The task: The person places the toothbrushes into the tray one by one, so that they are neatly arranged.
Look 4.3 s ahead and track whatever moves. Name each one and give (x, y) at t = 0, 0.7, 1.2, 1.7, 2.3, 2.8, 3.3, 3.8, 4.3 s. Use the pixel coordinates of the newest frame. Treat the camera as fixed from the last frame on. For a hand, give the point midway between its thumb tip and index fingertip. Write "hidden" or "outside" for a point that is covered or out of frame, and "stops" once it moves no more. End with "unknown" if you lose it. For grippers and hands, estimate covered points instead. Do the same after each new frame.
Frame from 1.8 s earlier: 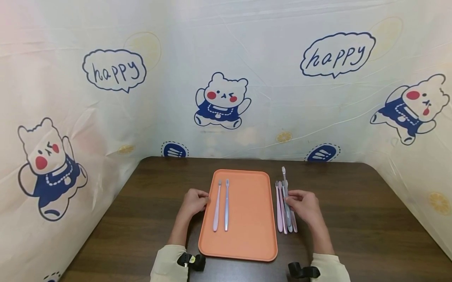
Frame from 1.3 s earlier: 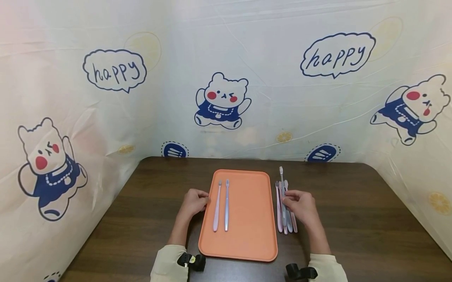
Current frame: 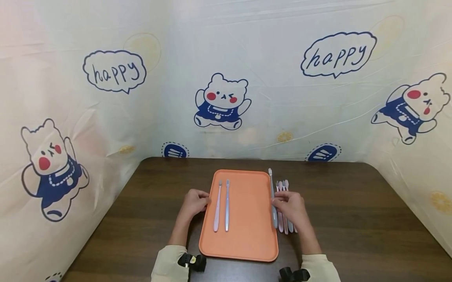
gray toothbrush: (273, 199) (264, 200) (258, 201) (250, 203) (244, 204) (240, 204) (238, 205) stops
right hand: (267, 199) (258, 200) (252, 200) (243, 202) (237, 203) (233, 204) (230, 205) stops

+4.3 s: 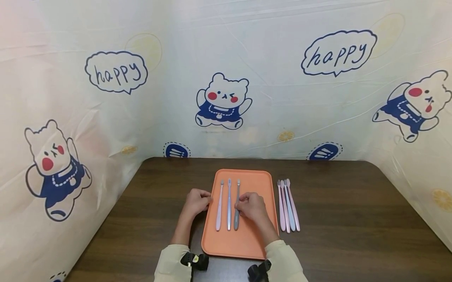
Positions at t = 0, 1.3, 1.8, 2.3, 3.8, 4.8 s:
right hand: (231, 204) (242, 199) (252, 198) (263, 197) (288, 203) (290, 209)

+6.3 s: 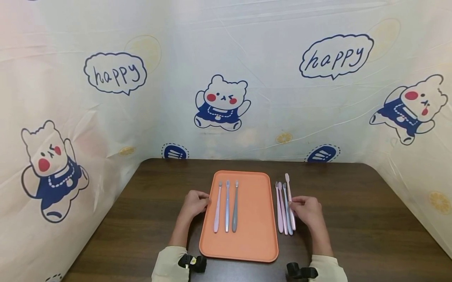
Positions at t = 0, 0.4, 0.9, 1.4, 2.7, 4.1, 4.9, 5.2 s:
pink toothbrush: (290, 201) (283, 200) (272, 202) (269, 203) (257, 204) (245, 207) stops
right hand: (285, 204) (277, 202) (268, 204) (264, 204) (251, 205) (238, 208) (240, 207) (245, 207)

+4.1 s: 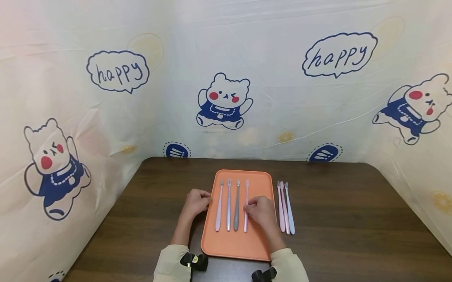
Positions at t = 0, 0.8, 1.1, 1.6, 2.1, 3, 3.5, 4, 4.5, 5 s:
right hand: (239, 207) (242, 206) (246, 206) (255, 203) (266, 201) (280, 199) (286, 203) (285, 208) (290, 209) (290, 211)

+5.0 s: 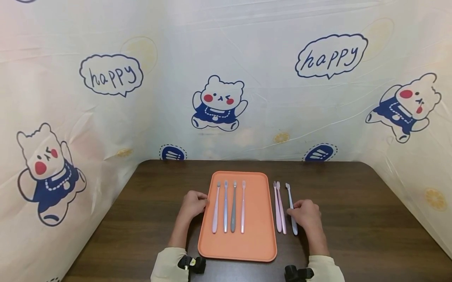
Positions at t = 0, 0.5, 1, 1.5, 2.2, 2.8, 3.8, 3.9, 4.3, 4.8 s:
light blue toothbrush: (292, 208) (293, 207) (290, 203) (284, 201) (275, 201) (269, 201) (260, 204) (260, 205) (256, 206) (254, 206)
right hand: (286, 211) (287, 209) (285, 205) (278, 202) (269, 201) (263, 202) (255, 204) (254, 205) (251, 206) (248, 206)

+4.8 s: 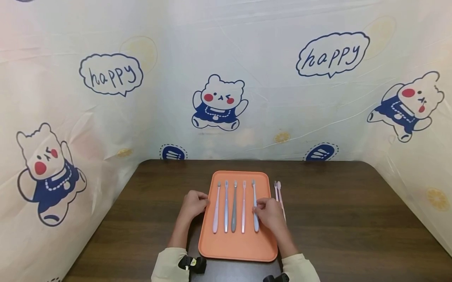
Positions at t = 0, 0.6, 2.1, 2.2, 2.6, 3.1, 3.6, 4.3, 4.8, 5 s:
right hand: (248, 206) (245, 206) (251, 205) (252, 204) (256, 204) (267, 203) (280, 203) (280, 207) stops

